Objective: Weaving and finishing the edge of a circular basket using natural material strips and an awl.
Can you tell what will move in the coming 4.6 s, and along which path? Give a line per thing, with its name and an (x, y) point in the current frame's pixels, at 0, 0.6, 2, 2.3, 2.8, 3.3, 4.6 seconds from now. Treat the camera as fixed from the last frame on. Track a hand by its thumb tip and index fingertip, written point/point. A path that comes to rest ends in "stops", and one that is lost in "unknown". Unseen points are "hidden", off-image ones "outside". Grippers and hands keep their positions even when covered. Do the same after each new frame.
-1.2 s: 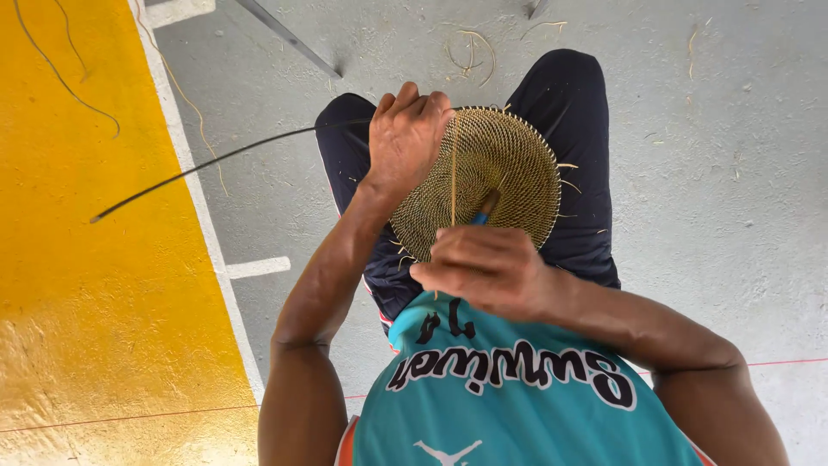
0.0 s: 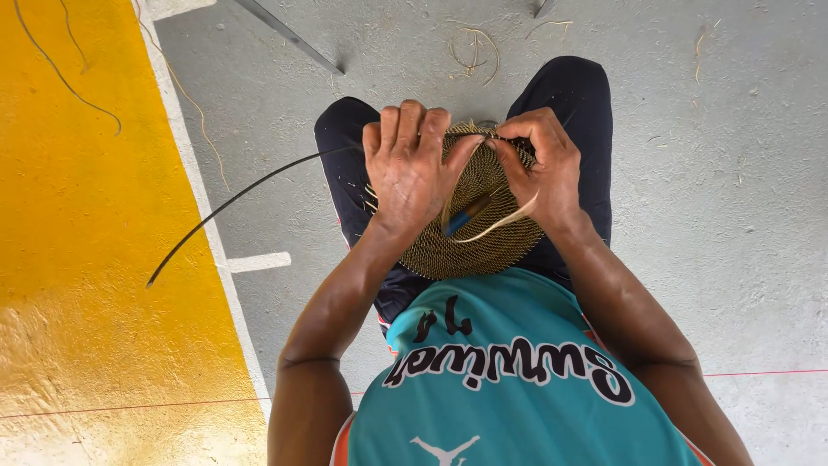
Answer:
tan weaving strip: (463, 239) (448, 227) (499, 78) (474, 185) (488, 205) (618, 93) (504, 170)
long black rim strip: (252, 185) (307, 229) (284, 196) (294, 198) (274, 185) (266, 192) (275, 210)
left hand: (479, 137)/(441, 116) (463, 135)/(425, 108) (450, 126)/(446, 119) (456, 124)/(449, 119) (463, 125)/(458, 116) (454, 123)/(448, 115) (455, 138)/(447, 126)
right hand: (492, 140)/(506, 135) (498, 138)/(509, 135) (520, 102)/(530, 100) (520, 111)/(522, 94) (481, 141)/(486, 125) (688, 48)/(692, 51) (489, 113)/(490, 109)

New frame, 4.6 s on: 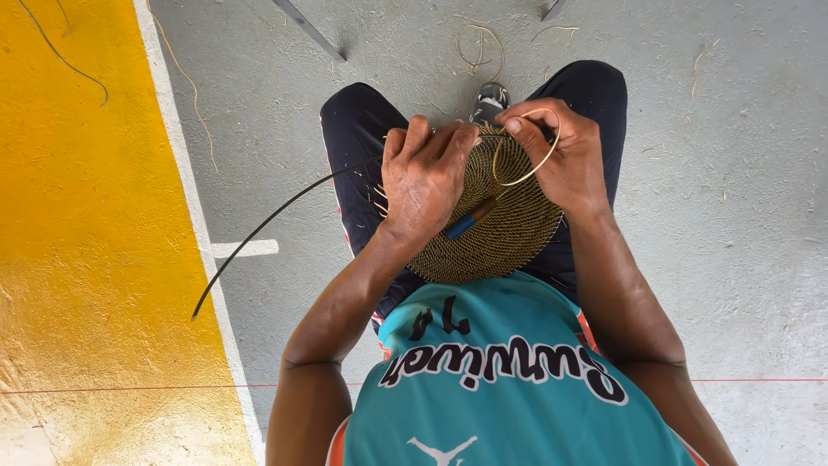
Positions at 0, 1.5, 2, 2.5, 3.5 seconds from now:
tan weaving strip: (524, 177) (486, 153) (481, 210) (473, 153) (519, 134)
long black rim strip: (285, 206) (282, 178) (274, 176) (278, 187) (278, 182)
left hand: (476, 141)/(471, 128) (484, 128)/(471, 121) (488, 128)/(466, 129) (461, 132)/(469, 117) (473, 130)/(468, 117)
right hand: (513, 118)/(513, 114) (482, 190)/(474, 192) (452, 299)/(442, 312) (501, 105)/(499, 97) (495, 111)/(495, 114)

